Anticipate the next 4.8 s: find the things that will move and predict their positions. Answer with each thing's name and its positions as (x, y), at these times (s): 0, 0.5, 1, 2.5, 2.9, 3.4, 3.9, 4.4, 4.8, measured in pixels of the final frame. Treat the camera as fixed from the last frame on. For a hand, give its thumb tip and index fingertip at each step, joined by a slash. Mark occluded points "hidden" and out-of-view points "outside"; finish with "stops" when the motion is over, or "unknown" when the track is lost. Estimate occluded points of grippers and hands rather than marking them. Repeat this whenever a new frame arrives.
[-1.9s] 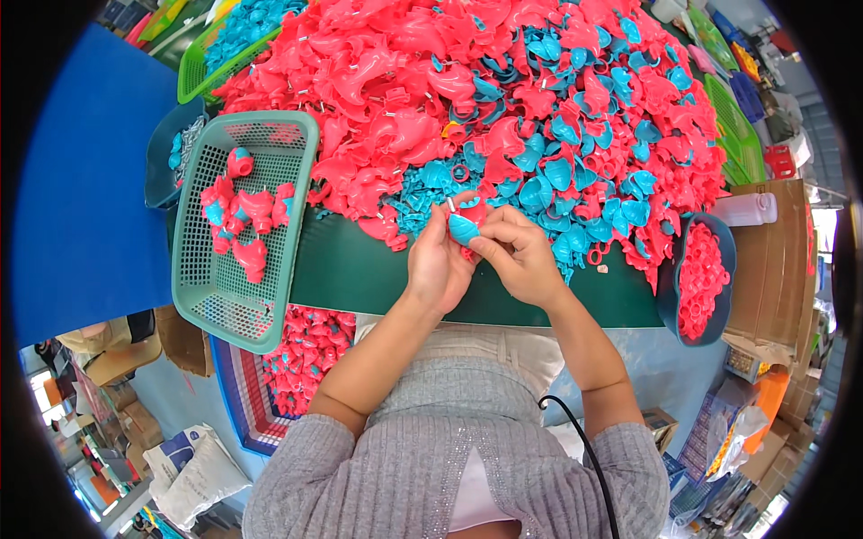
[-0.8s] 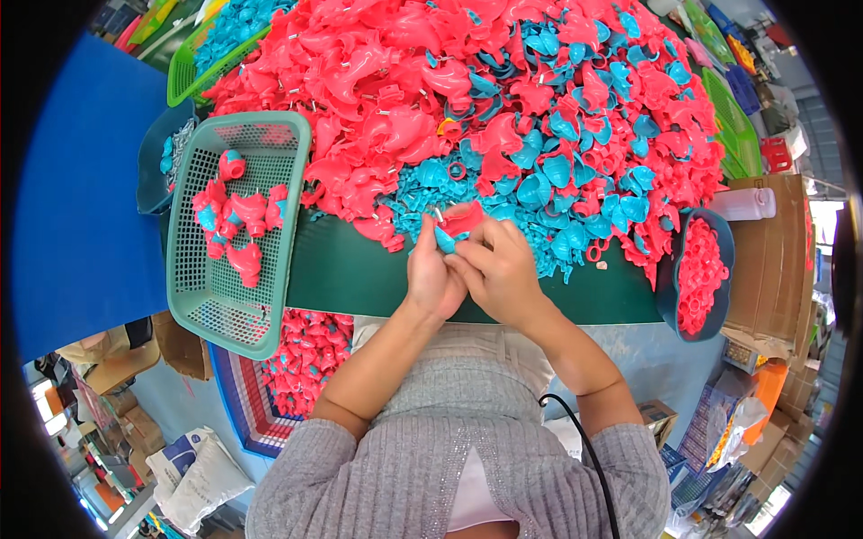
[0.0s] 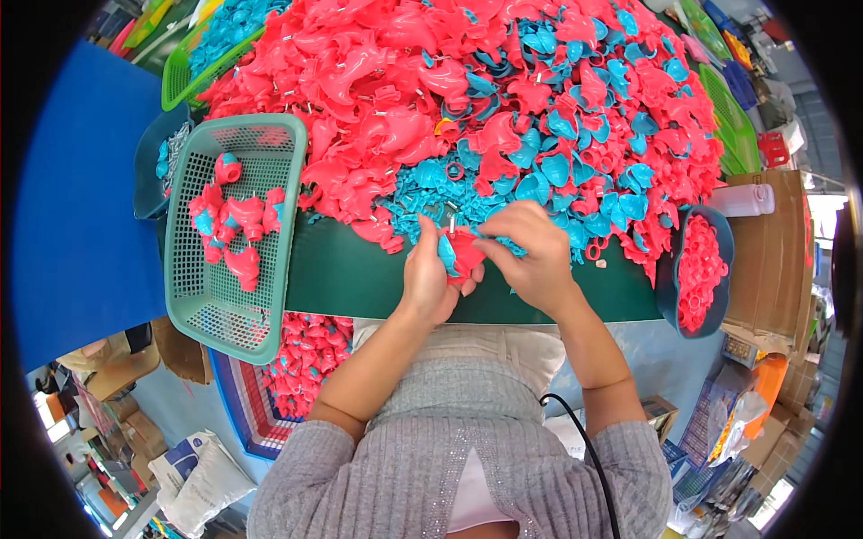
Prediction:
pink toy body shell with metal pin: (462, 253) (474, 265) (444, 247) (467, 258) (470, 261) (470, 265) (479, 276) (486, 272) (488, 281)
blue ribbed belly piece: (446, 255) (457, 266) (426, 250) (458, 261) (464, 269) (458, 263) (462, 282) (460, 284) (466, 295)
pink toy half shell with blue trim: (494, 148) (494, 148) (500, 142) (479, 257) (482, 256) (482, 260) (493, 267) (499, 256) (495, 266)
left hand: (417, 216)/(468, 230) (427, 223)/(472, 243) (407, 219)/(452, 219) (422, 219)/(475, 220) (426, 240)/(475, 224) (440, 256)/(477, 227) (474, 300)/(485, 237) (494, 296)/(483, 240) (510, 304)/(482, 254)
right hand: (483, 245)/(488, 232) (482, 255)/(478, 242) (482, 178)/(500, 152) (471, 286)/(481, 238) (476, 294)/(478, 240) (482, 297)/(479, 244) (483, 314)/(484, 264) (517, 260)/(510, 225) (510, 252)/(506, 232)

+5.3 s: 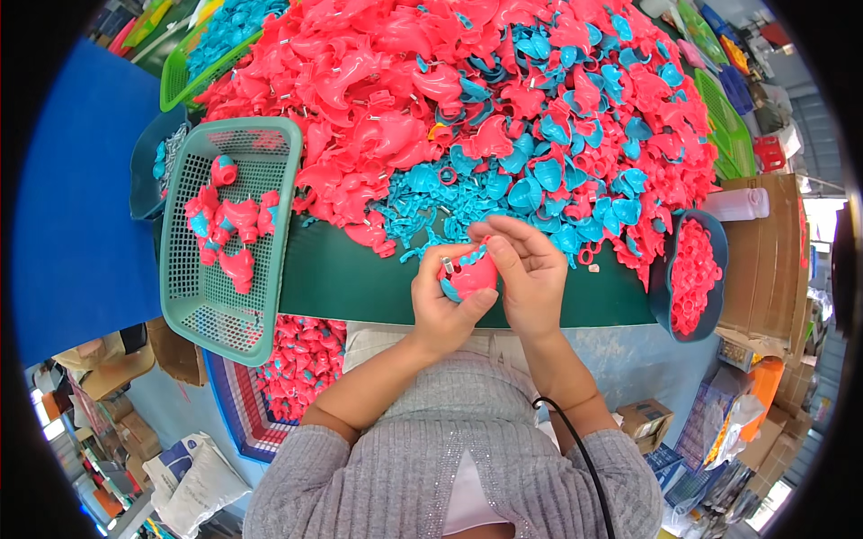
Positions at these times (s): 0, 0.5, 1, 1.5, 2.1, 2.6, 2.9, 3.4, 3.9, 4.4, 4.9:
pink toy body shell with metal pin: (471, 275) (470, 277) (451, 256) (391, 220) (396, 209) (423, 202) (425, 206) (424, 215) (420, 229) (328, 198) (253, 175)
pink toy half shell with blue trim: (477, 261) (475, 262) (460, 247) (393, 215) (399, 205) (424, 198) (426, 201) (425, 209) (422, 224) hidden hidden
pink plastic ring: (446, 175) (446, 175) (446, 175) (446, 179) (457, 200) (472, 228) (457, 236) (450, 242) (446, 254) hidden hidden
left hand: (495, 296)/(462, 249) (496, 299)/(465, 251) (455, 256)/(457, 242) (360, 208)/(396, 207) (366, 197)/(398, 194) (383, 196)/(431, 187) (387, 200)/(432, 194) (388, 210)/(429, 201) (381, 233)/(417, 212) (247, 208)/(288, 181) (366, 219)/(374, 215)
right hand: (491, 245)/(488, 226) (494, 247)/(484, 228) (475, 246)/(467, 222) (454, 190)/(452, 182) (450, 195)/(456, 191) (469, 249)/(479, 233) (458, 252)/(468, 222) (454, 261)/(460, 230) (448, 265)/(451, 235) (454, 170)/(476, 158) (434, 163)/(441, 138)

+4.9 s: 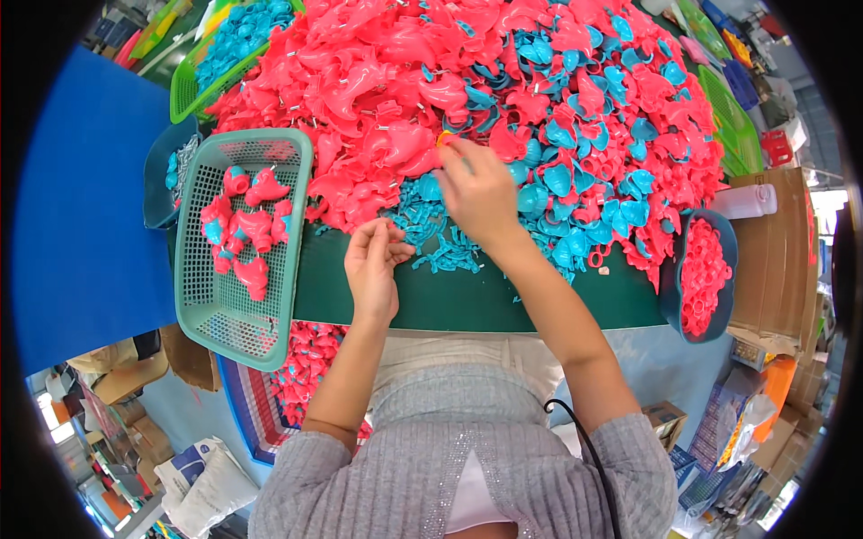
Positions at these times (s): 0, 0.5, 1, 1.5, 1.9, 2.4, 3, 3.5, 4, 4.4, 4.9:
pink toy body shell with metal pin: (422, 160) (426, 209) (431, 256) (425, 255) (421, 252) (402, 258) (422, 259) (435, 256) (457, 267) (429, 270) (422, 254)
left hand: (379, 226)/(387, 222) (398, 226)/(409, 214) (437, 249)/(436, 240) (430, 250)/(430, 239) (424, 246)/(425, 237) (408, 252)/(409, 242) (423, 254)/(423, 245) (436, 249)/(439, 243) (461, 254)/(465, 248) (435, 257)/(437, 247) (422, 246)/(424, 239)
right hand: (444, 171)/(451, 146) (429, 205)/(428, 177) (458, 209)/(463, 200) (540, 206)/(539, 193) (735, 212)/(737, 207) (710, 191)/(708, 185) (522, 210)/(521, 192) (458, 223)/(460, 216) (471, 255)/(460, 241) (439, 256)/(429, 242) (432, 197)/(441, 189)

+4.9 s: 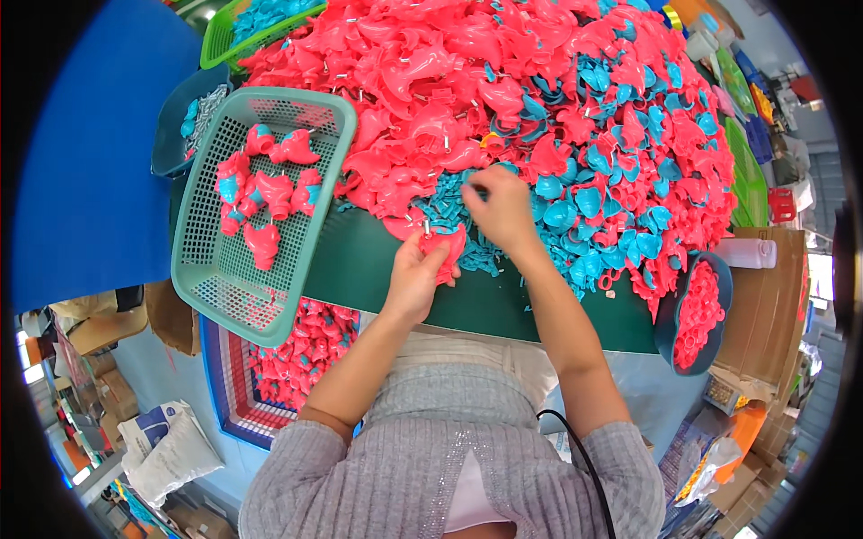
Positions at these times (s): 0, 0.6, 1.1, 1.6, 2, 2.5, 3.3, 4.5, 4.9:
pink toy body shell with metal pin: (444, 249) (476, 234) (497, 237) (498, 238) (495, 243) (494, 250) (487, 266) (490, 277) (462, 245)
blue ribbed belly piece: (471, 179) (509, 220) (499, 246) (491, 247) (483, 257) (482, 260) (474, 266) (479, 277) (448, 252)
left hand: (447, 241)/(448, 234) (485, 224)/(485, 214) (461, 213)/(502, 215) (456, 218)/(500, 215) (456, 224)/(500, 222) (458, 233)/(494, 227) (461, 235)/(488, 234) (465, 236)/(496, 255) (429, 220)/(463, 223)
right hand: (463, 194)/(473, 187) (506, 239)/(510, 234) (504, 264)/(501, 257) (496, 268)/(496, 263) (494, 275)/(499, 272) (497, 271)/(502, 256) (500, 297)/(499, 280) (507, 261)/(503, 244) (551, 171)/(563, 157)

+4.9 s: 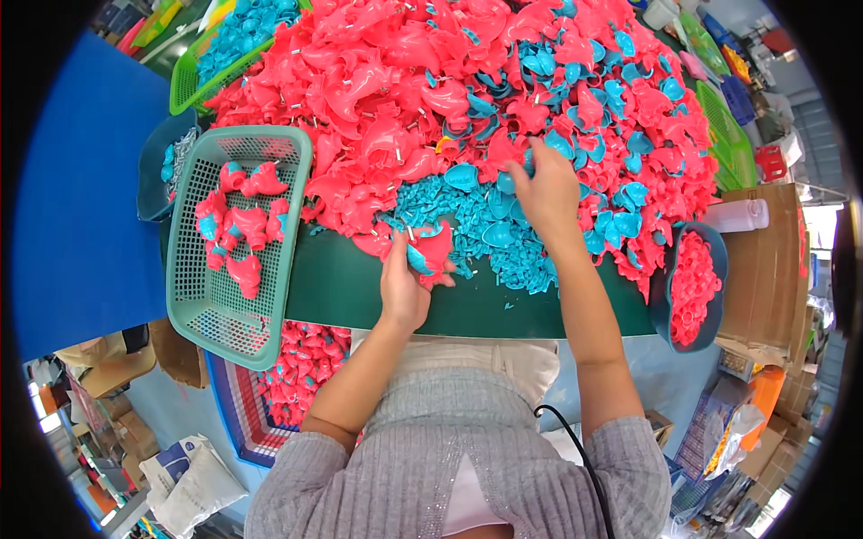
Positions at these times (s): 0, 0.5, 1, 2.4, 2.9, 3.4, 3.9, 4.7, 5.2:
pink toy body shell with metal pin: (433, 252) (440, 222) (460, 250) (471, 262) (466, 261) (462, 269) (463, 270) (464, 271) (478, 252)
blue ribbed belly piece: (418, 260) (430, 230) (443, 250) hidden hidden hidden hidden hidden (459, 264)
pink toy half shell with blue trim: (507, 148) (451, 209) (471, 243) (474, 256) (470, 254) (466, 262) (468, 262) (468, 264) (482, 245)
left hand: (397, 231)/(432, 229) (402, 207)/(434, 189) (411, 210)/(465, 207) (454, 257)/(468, 230) (468, 279)/(462, 235) (475, 274)/(458, 243) (471, 280)/(460, 241) (473, 285)/(460, 247) (481, 264)/(473, 234)
right hand: (514, 166)/(524, 150) (474, 236)/(468, 201) (481, 275)/(481, 221) (492, 238)/(485, 215) (491, 244)/(487, 222) (487, 247)/(483, 228) (485, 252)/(483, 231) (488, 248)/(483, 230) (507, 224)/(488, 221)

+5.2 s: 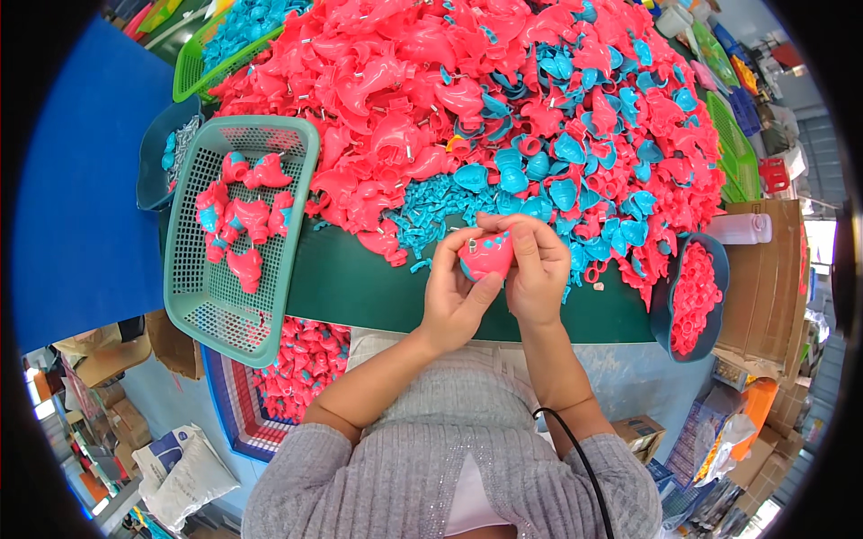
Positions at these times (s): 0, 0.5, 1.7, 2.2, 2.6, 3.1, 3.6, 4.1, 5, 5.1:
pink toy body shell with metal pin: (487, 256) (439, 250) (429, 251) (419, 225) (410, 216) (409, 236) (389, 202) (416, 209) (243, 224) (243, 224)
pink toy half shell with blue trim: (491, 249) (443, 244) (434, 246) (422, 221) (413, 212) (412, 232) (391, 198) (418, 203) hidden hidden
pink plastic ring: hidden hidden hidden hidden hidden hidden (452, 202) (447, 236) hidden hidden
left hand: (489, 269)/(481, 238) (431, 249)/(431, 233) (409, 250)/(421, 236) (390, 218)/(414, 208) (383, 213)/(403, 202) (391, 237)/(393, 233) (366, 209)/(379, 189) (385, 217)/(409, 191) (225, 245)/(263, 204) (280, 236)/(312, 208)
right hand: (517, 229)/(497, 225) (460, 212)/(456, 206) (749, 153)/(756, 155) (489, 227)/(493, 215) (471, 230)/(476, 206) (424, 265)/(436, 246) (455, 203)/(459, 190) (446, 253)/(458, 228) (453, 200)/(461, 176) (438, 189)/(440, 163)

